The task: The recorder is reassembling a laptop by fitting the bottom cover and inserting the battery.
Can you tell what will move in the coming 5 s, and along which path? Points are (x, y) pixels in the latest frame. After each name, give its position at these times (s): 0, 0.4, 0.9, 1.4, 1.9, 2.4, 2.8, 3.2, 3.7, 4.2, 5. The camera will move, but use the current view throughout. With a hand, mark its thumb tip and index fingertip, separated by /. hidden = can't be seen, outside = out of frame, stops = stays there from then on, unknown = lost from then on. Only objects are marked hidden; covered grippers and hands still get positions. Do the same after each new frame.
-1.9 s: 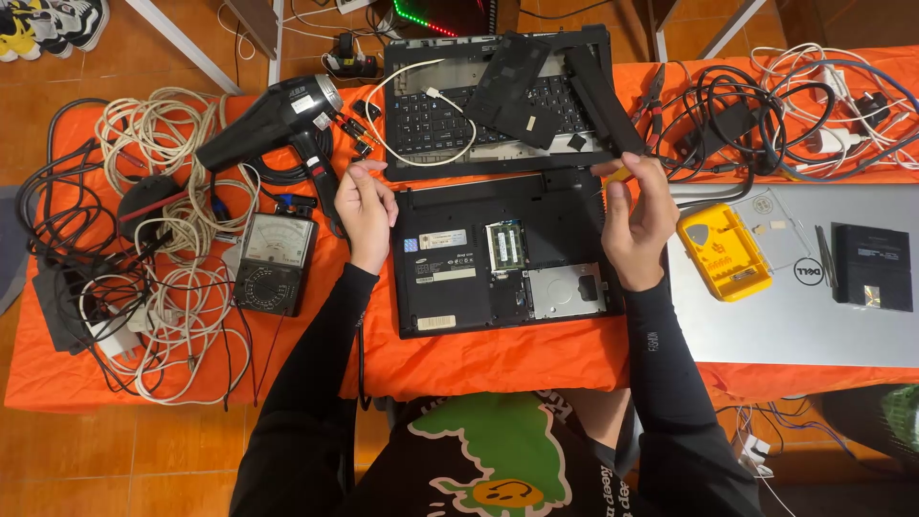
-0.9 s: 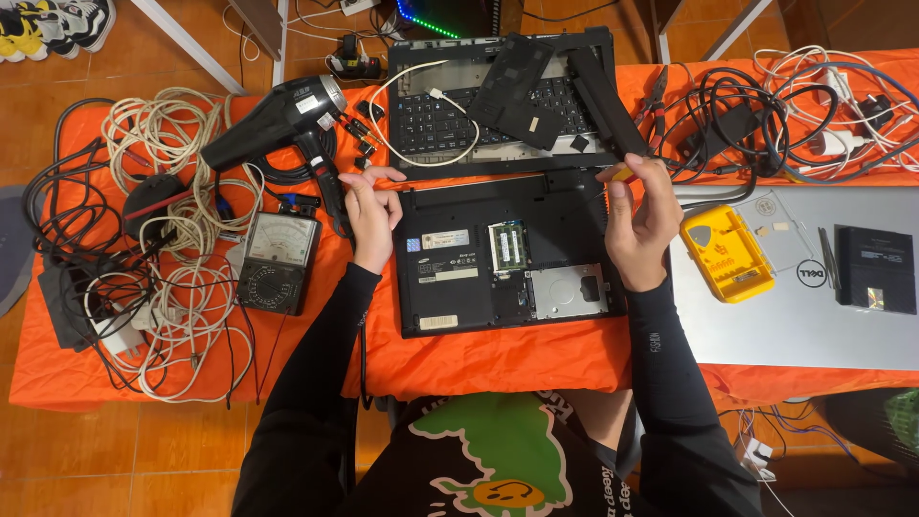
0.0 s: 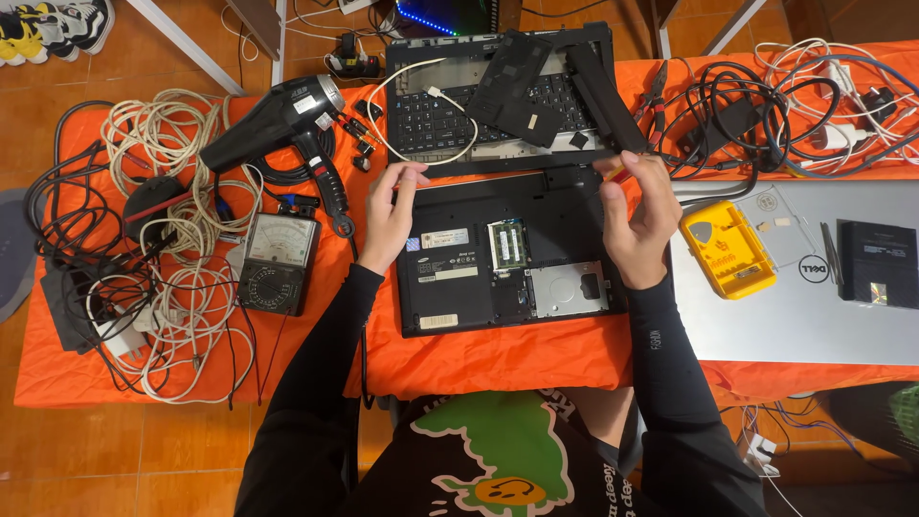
left hand: (412, 171)/(424, 168) (413, 172)/(425, 169) (387, 167)/(414, 171) (380, 174)/(417, 186) (371, 174)/(416, 196) (375, 175)/(415, 188) (394, 176)/(415, 183) (395, 176)/(416, 185) (392, 174)/(417, 181) (410, 177)/(431, 180) (413, 178)/(431, 180)

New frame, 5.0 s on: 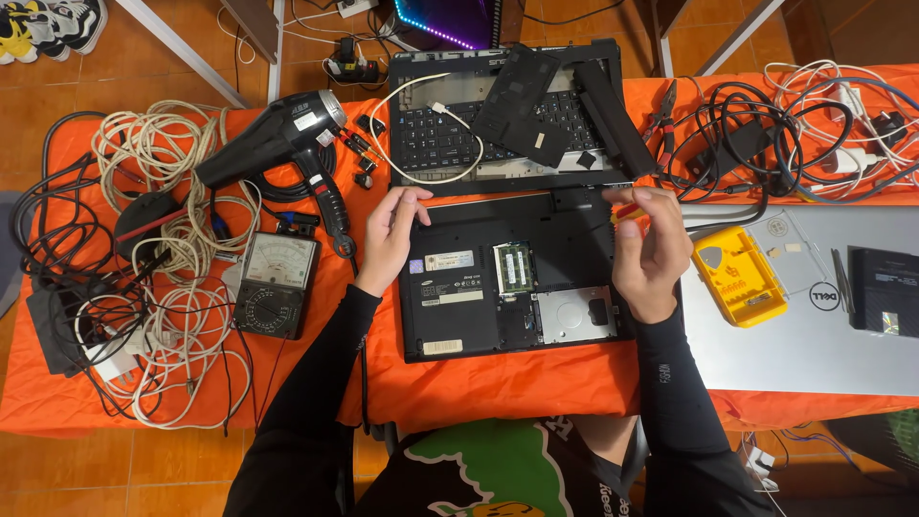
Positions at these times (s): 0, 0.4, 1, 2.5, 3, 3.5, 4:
left hand: (411, 195)/(430, 197) (412, 196)/(431, 198) (412, 198)/(431, 198) (377, 195)/(412, 239) (378, 195)/(403, 250) (382, 196)/(418, 194) (387, 194)/(418, 192)

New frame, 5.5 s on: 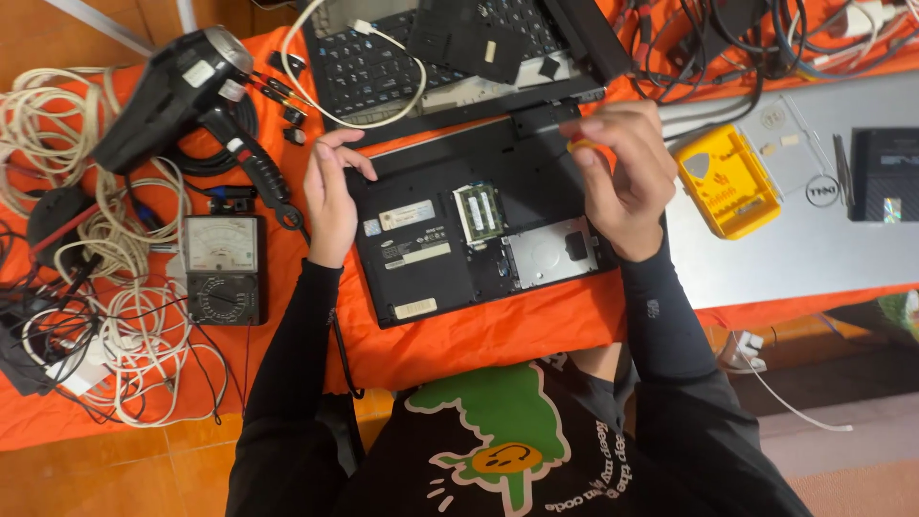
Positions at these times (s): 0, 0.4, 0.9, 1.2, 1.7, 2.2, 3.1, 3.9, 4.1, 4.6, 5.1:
yellow and red handled screwdriver: (577, 148) (572, 150) (577, 146) (577, 148) (579, 142) (582, 136) (882, 146) (855, 155) (859, 150) (837, 150) (871, 123)
left hand: (320, 145)/(360, 136) (323, 146)/(363, 141) (326, 148)/(365, 142) (328, 150)/(367, 145) (329, 150)/(368, 148) (331, 151)/(371, 151) (336, 156)/(365, 153) (341, 164)/(372, 160) (356, 166)/(383, 159) (348, 155)/(384, 152) (358, 142)/(390, 140)
right hand: (575, 143)/(586, 123) (564, 148)/(579, 129) (568, 146)/(584, 126) (574, 150)/(584, 125) (574, 145)/(585, 117) (570, 145)/(593, 101) outside (840, 148)/(874, 137) (848, 145)/(877, 138) (853, 142)/(875, 133) (868, 115)/(900, 101)

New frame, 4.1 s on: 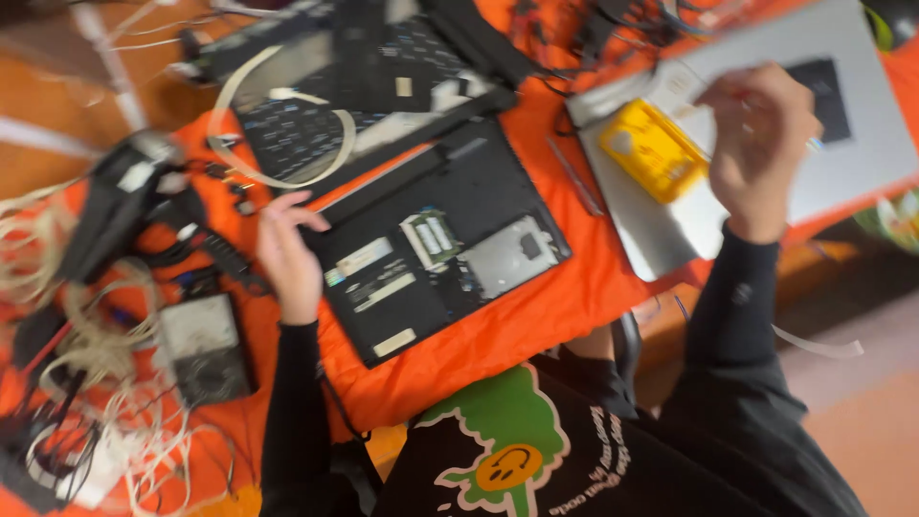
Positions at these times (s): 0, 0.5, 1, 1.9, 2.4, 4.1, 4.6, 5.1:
yellow and red handled screwdriver: (725, 98) (713, 99) (724, 73) (726, 74) (735, 116) (484, 303) stops
left hand: (276, 211)/(304, 197) (264, 203)/(303, 191) (272, 188)/(308, 177) (278, 185)/(313, 175) (277, 199)/(306, 188) (328, 206)/(331, 220) (325, 203)/(329, 216) (319, 199)/(322, 214)
right hand: (717, 94)/(735, 84) (725, 89)/(737, 78) (721, 66)/(741, 49) (717, 63)/(727, 45) (769, 99)/(808, 84) (501, 322)/(512, 292) stops

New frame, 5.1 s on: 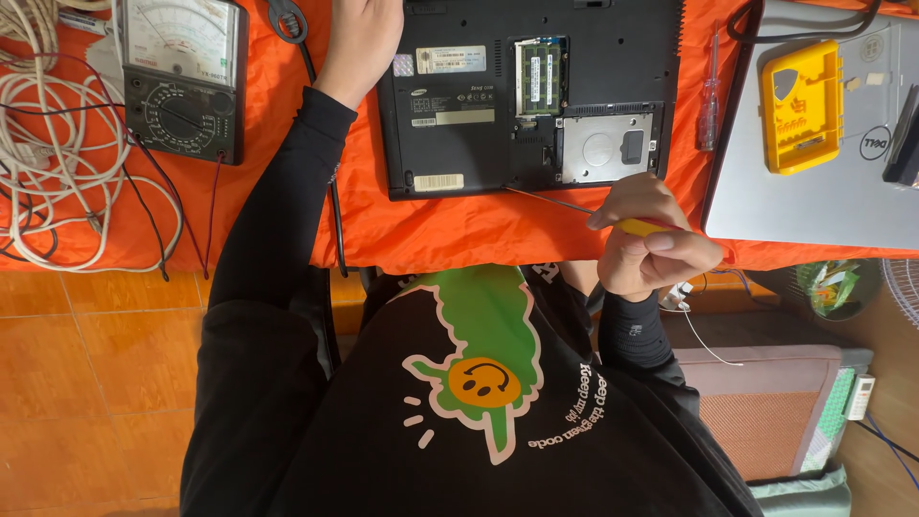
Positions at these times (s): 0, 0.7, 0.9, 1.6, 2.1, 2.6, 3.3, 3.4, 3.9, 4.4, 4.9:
yellow and red handled screwdriver: (617, 223) (573, 218) (520, 212) (538, 238) (549, 232) (546, 251) (540, 242) (540, 243) (546, 240) stops
left hand: outside/(387, 11) outside outside outside outside outside stops
right hand: (631, 250)/(658, 231) (567, 228)/(575, 228) (498, 235)/(491, 221) (519, 259)/(512, 251) (550, 253)/(549, 219) (547, 267)/(562, 241) (532, 258)/(550, 242) (532, 256)/(555, 244) (543, 254)/(560, 238) stops

